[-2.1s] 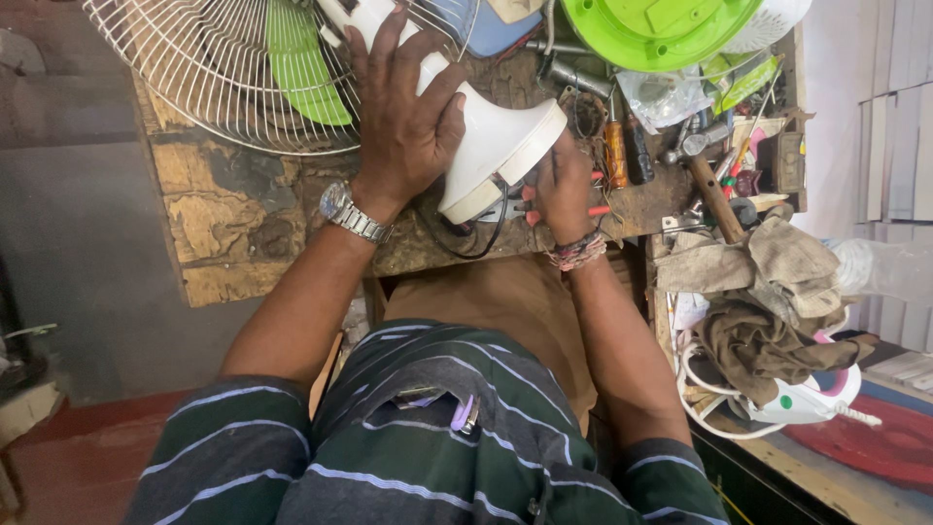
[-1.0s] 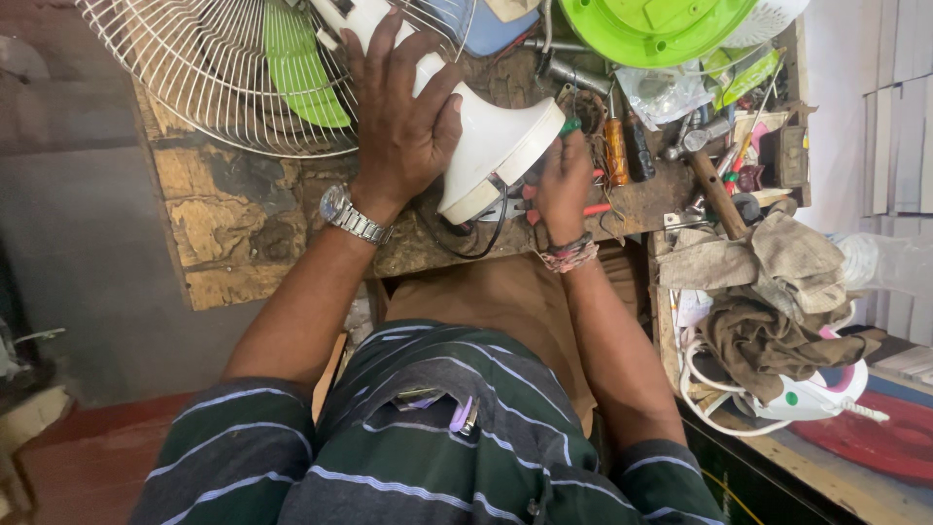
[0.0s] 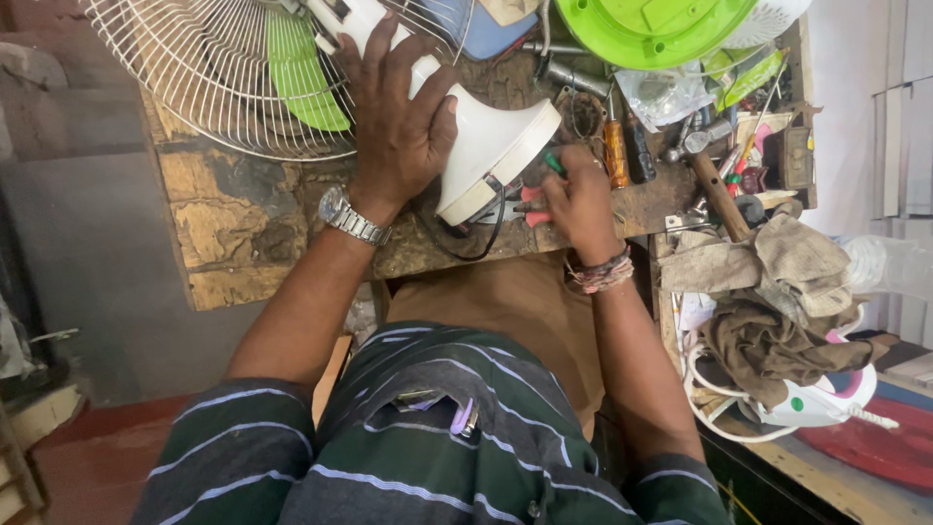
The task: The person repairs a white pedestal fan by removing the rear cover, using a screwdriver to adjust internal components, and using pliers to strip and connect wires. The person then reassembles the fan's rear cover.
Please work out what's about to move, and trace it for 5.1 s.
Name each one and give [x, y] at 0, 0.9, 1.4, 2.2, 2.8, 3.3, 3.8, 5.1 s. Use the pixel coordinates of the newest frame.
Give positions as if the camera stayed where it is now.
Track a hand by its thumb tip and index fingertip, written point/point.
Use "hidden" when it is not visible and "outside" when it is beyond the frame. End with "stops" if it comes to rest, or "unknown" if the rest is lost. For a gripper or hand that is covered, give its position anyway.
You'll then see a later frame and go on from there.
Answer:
white fan with green blades: [354, 39] [361, 41] [360, 39] [395, 63] [403, 53] [389, 51] [375, 53] [375, 53]
small green screwdriver: [554, 162] [544, 162] [539, 163] [615, 210] [540, 167] [538, 167] [550, 183] [548, 190]
left hand: [451, 98]/[455, 77] [456, 96]/[460, 75] [453, 104]/[457, 76] [439, 175]/[425, 146] [531, 154]/[516, 123] [537, 156]/[523, 121] outside outside
right hand: [549, 178]/[543, 169] [521, 170]/[507, 135] [524, 174]/[520, 138] [604, 211]/[606, 198] [516, 165]/[510, 167] [518, 163]/[517, 169] [535, 180]/[539, 168] [529, 177]/[536, 179]

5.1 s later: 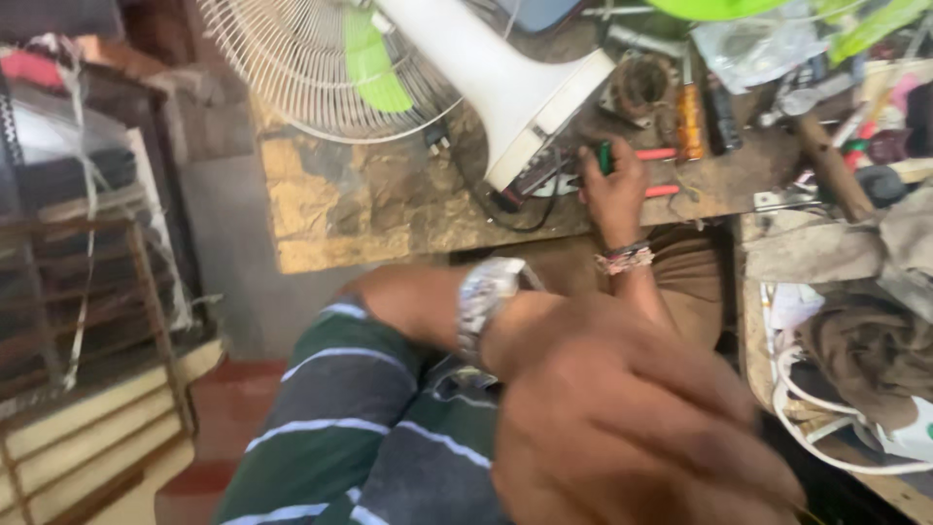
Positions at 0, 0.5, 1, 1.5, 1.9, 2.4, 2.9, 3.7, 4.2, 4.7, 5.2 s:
white fan with green blades: [423, 36] [423, 36] [423, 36] [423, 36] [423, 36] [426, 35] [417, 29] outside outside outside outside
small green screwdriver: [604, 156] [734, 151] stops
left hand: outside/[674, 502] [550, 293]/[533, 284] [550, 263]/[553, 228] [551, 255]/[558, 215] [490, 187]/[497, 171] [507, 163]/[528, 146] [563, 160]/[578, 150] [530, 158]/[561, 68] [528, 152]/[558, 72] [533, 154]/[556, 65] [538, 172]/[564, 67]
right hand: [582, 142]/[591, 145] [727, 173]/[750, 134] [749, 161]/[757, 136] [585, 184]/[583, 168] [561, 193]/[559, 180] [593, 177]/[589, 171] [582, 169]/[584, 162] [602, 190]/[582, 192] [562, 140]/[561, 132] [545, 168]/[545, 147] [535, 166]/[536, 145]

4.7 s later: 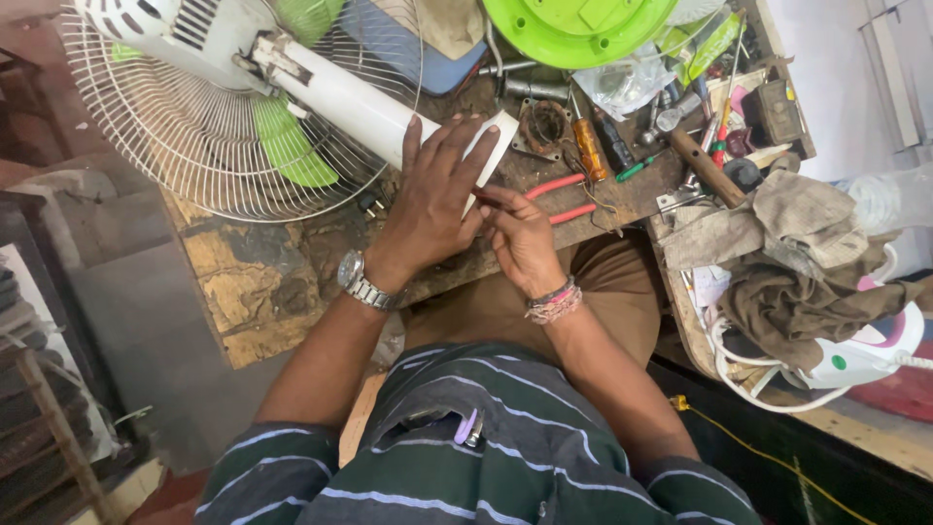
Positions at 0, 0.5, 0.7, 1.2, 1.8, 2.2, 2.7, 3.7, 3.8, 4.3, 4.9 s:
left hand: [482, 203]/[491, 127] [490, 217]/[498, 128] [464, 202]/[497, 127] [460, 200]/[497, 125] [460, 200]/[496, 124] [460, 200]/[497, 125] [462, 202]/[497, 123] [459, 200]/[496, 124] [460, 201]/[495, 125] [458, 202]/[495, 125] [488, 218]/[505, 174]
right hand: [489, 210]/[485, 191] [479, 209]/[475, 190] [504, 191]/[503, 182] [502, 182]/[509, 184] [499, 179]/[506, 181] [502, 175]/[507, 179] [501, 172]/[506, 175] [499, 172]/[504, 173] [498, 176]/[504, 174] [491, 188]/[496, 183] [514, 190]/[515, 184]

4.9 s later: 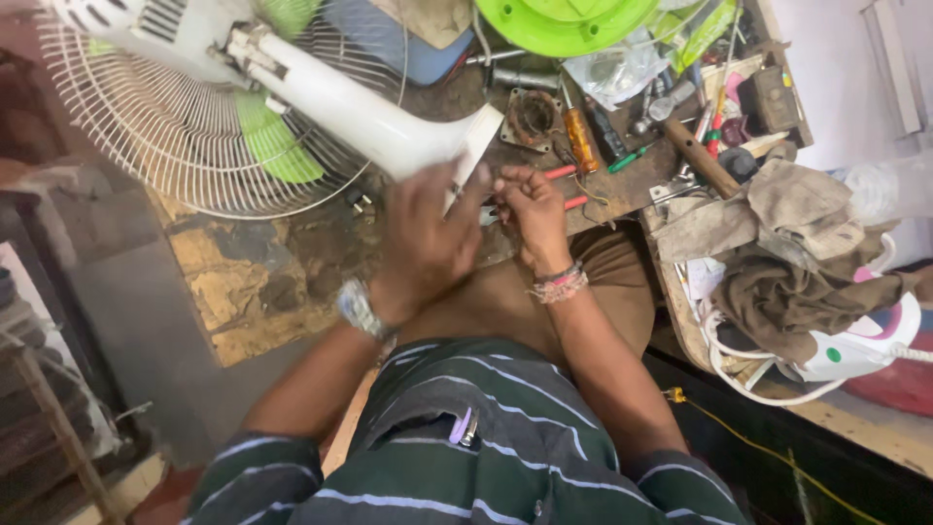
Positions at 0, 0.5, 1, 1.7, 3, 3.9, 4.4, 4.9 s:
left hand: [469, 211]/[481, 165] [500, 216]/[501, 204] stops
right hand: [501, 182]/[501, 176] [533, 195]/[524, 197] [512, 197]/[517, 209] [517, 183]/[516, 210] [518, 189]/[523, 200] [525, 199]/[515, 188] [524, 185]/[521, 201] [512, 187]/[530, 201]

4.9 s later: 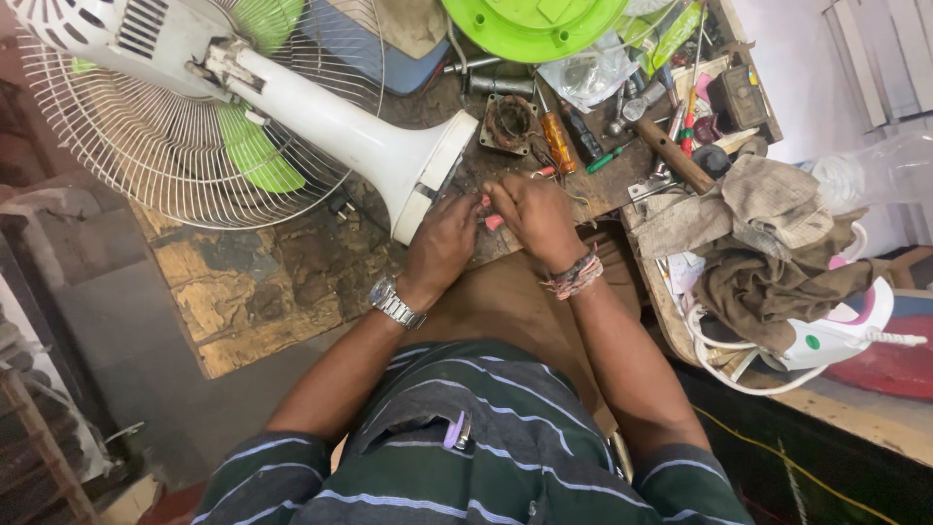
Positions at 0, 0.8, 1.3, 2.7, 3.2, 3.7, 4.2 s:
left hand: [476, 210]/[478, 200] [474, 210]/[480, 196] [474, 213]/[481, 197] [478, 211]/[482, 200] [481, 205]/[483, 194] [481, 206]/[482, 200] [474, 205]/[476, 180]
right hand: [489, 188]/[508, 201] [500, 207]/[505, 185] [502, 216]/[498, 206] [493, 200]/[502, 200] [498, 198]/[495, 193] [498, 186]/[502, 208] [498, 206]/[499, 183]

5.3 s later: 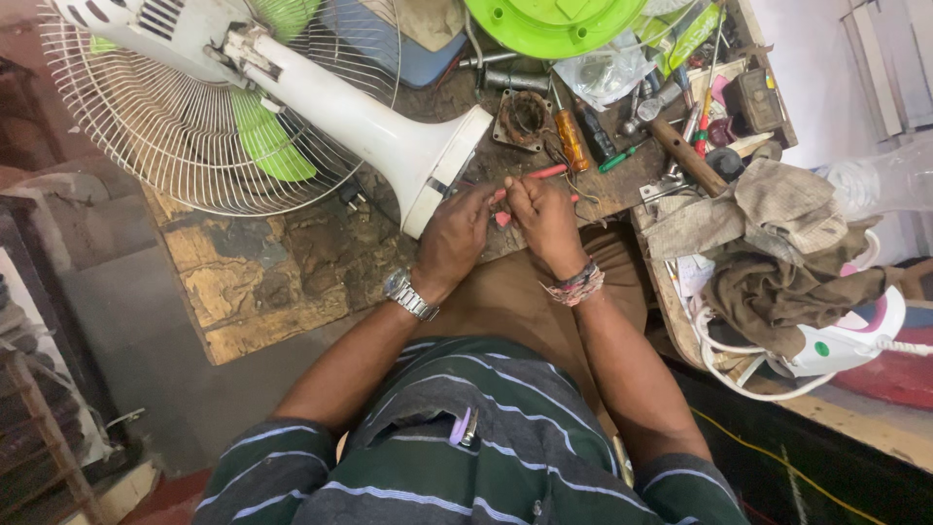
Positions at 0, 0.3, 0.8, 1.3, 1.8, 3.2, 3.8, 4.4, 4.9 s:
left hand: [488, 202]/[497, 186] [487, 200]/[494, 184] [489, 200]/[494, 187] [489, 201]/[492, 187] [489, 202]/[485, 168] [440, 192]/[446, 135] stops
right hand: [508, 181]/[506, 202] [529, 177]/[512, 198] [506, 185]/[517, 196] [516, 171]/[511, 205] [496, 187]/[495, 175] [476, 169]/[476, 166] stops

